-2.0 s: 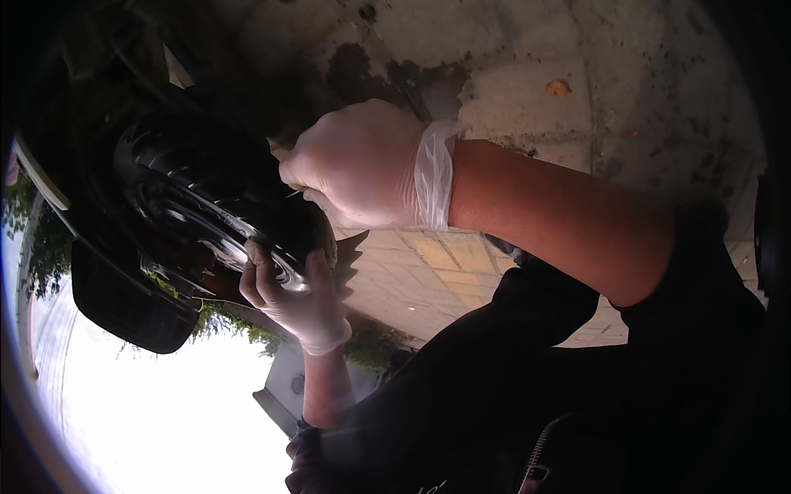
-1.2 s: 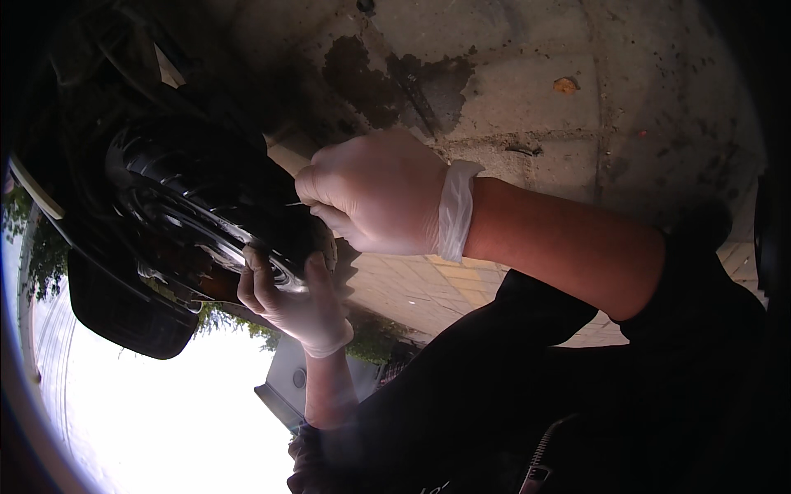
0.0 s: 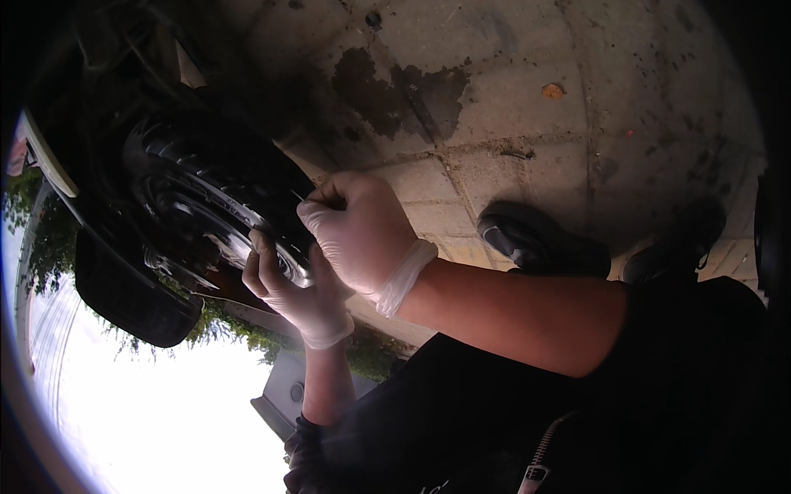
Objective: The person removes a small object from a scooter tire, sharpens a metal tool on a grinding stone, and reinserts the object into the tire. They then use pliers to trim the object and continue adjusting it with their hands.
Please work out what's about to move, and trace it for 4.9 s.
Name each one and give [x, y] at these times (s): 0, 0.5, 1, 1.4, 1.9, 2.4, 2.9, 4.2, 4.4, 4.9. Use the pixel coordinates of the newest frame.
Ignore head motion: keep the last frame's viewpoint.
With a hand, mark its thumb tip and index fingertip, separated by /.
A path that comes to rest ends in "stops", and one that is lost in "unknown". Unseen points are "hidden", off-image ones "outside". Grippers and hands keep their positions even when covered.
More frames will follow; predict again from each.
thin metal awl: [303, 200] [304, 201] [317, 185] [314, 189] [308, 189] [307, 189] [313, 173] hidden hidden hidden
left hand: [313, 248]/[260, 233] [310, 245]/[257, 230] [311, 245]/[255, 226] [312, 247]/[258, 229] [310, 243]/[260, 231] [310, 243]/[260, 231] [310, 245]/[261, 232] [363, 388]/[340, 310] unknown
right hand: [303, 208]/[305, 216] [301, 215]/[305, 213] [320, 202]/[323, 181] [319, 204]/[322, 187] [315, 200]/[317, 184] [319, 201]/[320, 187] [323, 187]/[327, 172] unknown

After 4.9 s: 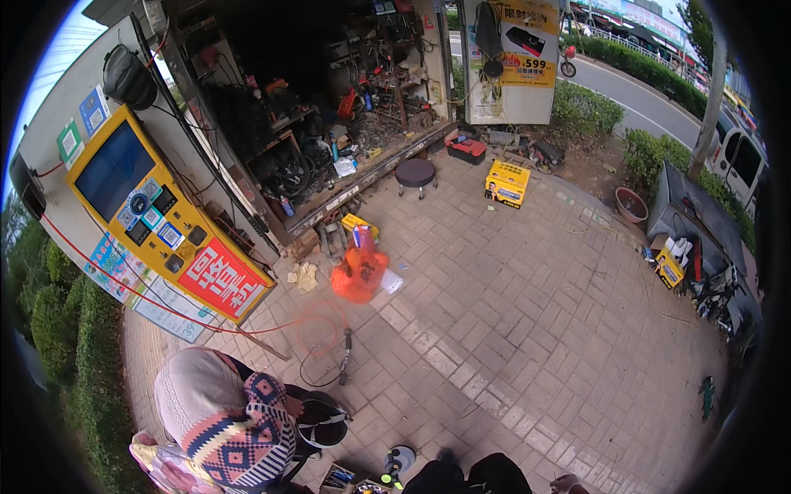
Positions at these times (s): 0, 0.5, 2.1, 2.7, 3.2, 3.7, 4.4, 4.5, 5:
thin metal awl: hidden hidden hidden [515, 477] outside outside outside outside outside
left hand: [380, 471]/[377, 476] [403, 380]/[397, 391] [494, 348]/[484, 347] [519, 492]/[507, 488] outside outside outside outside outside
right hand: [548, 480]/[549, 482] [540, 311]/[542, 315] [496, 338]/[500, 335] [514, 468]/[517, 464] outside [364, 473]/[359, 474] outside outside outside

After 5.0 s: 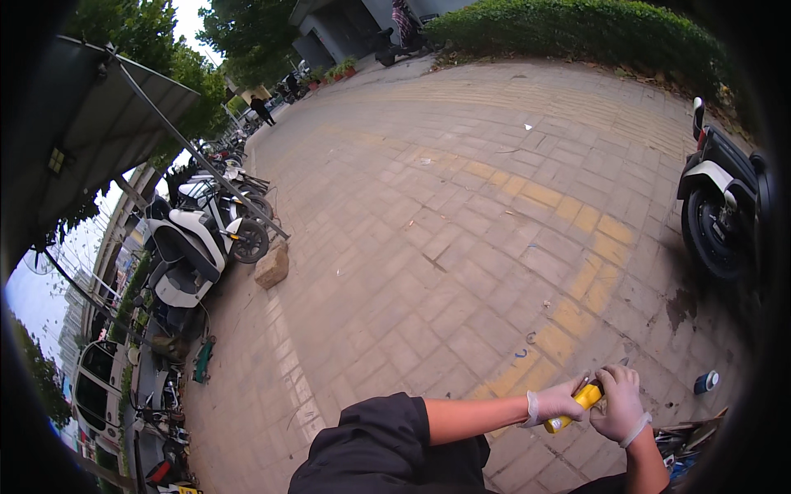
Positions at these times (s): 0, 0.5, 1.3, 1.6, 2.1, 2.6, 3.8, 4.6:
thin metal awl: [582, 383] [602, 376] [640, 361] [629, 387] [619, 386] [615, 380] [608, 380] [606, 381]
yellow handheld grinder with stone tip: [578, 403] [597, 382] [563, 357] [562, 372] [576, 405] [580, 397] [571, 396] [571, 398]
left hand: [579, 415]/[596, 373] [583, 399]/[593, 342] [577, 361]/[580, 350] [567, 338]/[587, 357] [588, 382]/[600, 392] [592, 398]/[598, 384] [588, 401]/[590, 374] [585, 402]/[591, 380]
right hand: [592, 407]/[599, 379] [601, 363]/[604, 365] [640, 359]/[630, 367] [621, 381]/[613, 382] [619, 388]/[606, 377] [614, 383]/[611, 374] [607, 385]/[609, 381] [604, 386]/[606, 380]

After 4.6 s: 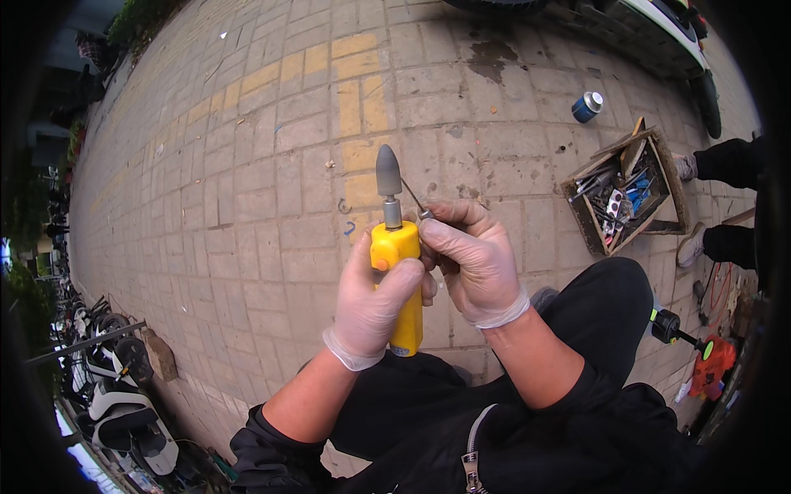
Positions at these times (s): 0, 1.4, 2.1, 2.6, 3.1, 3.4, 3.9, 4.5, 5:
thin metal awl: [425, 214] [421, 222] [423, 218] [422, 218] [420, 220] [438, 212] [575, 282] [584, 274] [584, 273]
yellow handheld grinder with stone tip: [398, 268] [396, 272] [398, 273] [397, 273] [401, 275] [394, 282] [475, 348] [528, 331] [532, 333]
left hand: [417, 264]/[406, 226] [413, 266]/[407, 232] [414, 268]/[407, 230] [413, 268]/[408, 232] [416, 273]/[412, 236] [390, 267]/[410, 233] [500, 355]/[501, 321] [548, 332]/[544, 307] [553, 335]/[548, 308]
right hand: [429, 223]/[427, 210] [428, 228]/[423, 219] [427, 226]/[423, 218] [430, 223]/[421, 217] [433, 221]/[418, 219] [448, 222]/[431, 218] [564, 293]/[572, 278] [585, 281]/[588, 270] [587, 281]/[588, 269]

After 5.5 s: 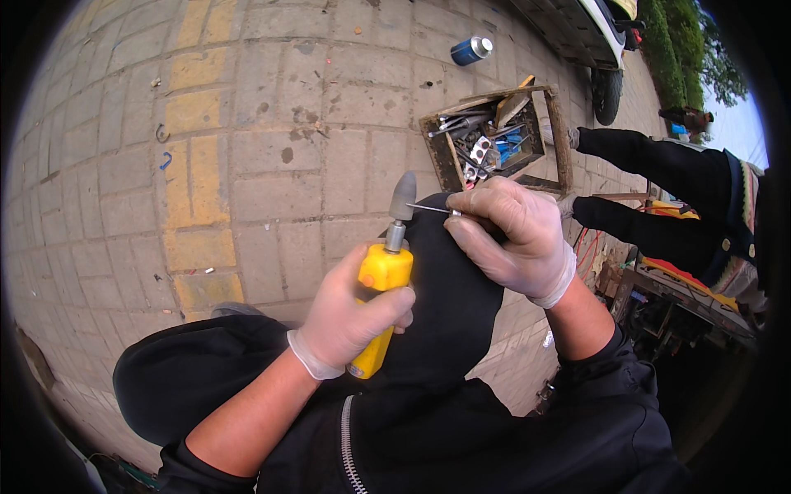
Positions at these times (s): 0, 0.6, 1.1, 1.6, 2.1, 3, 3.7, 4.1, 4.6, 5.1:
thin metal awl: [454, 212] [450, 210] [445, 211] [444, 211] [445, 206] stops
right hand: [455, 223]/[460, 208] [457, 220]/[456, 202] [456, 215]/[456, 204] [458, 214]/[461, 206] [443, 219]/[460, 208] [444, 217]/[464, 206] [446, 213]/[448, 194] stops

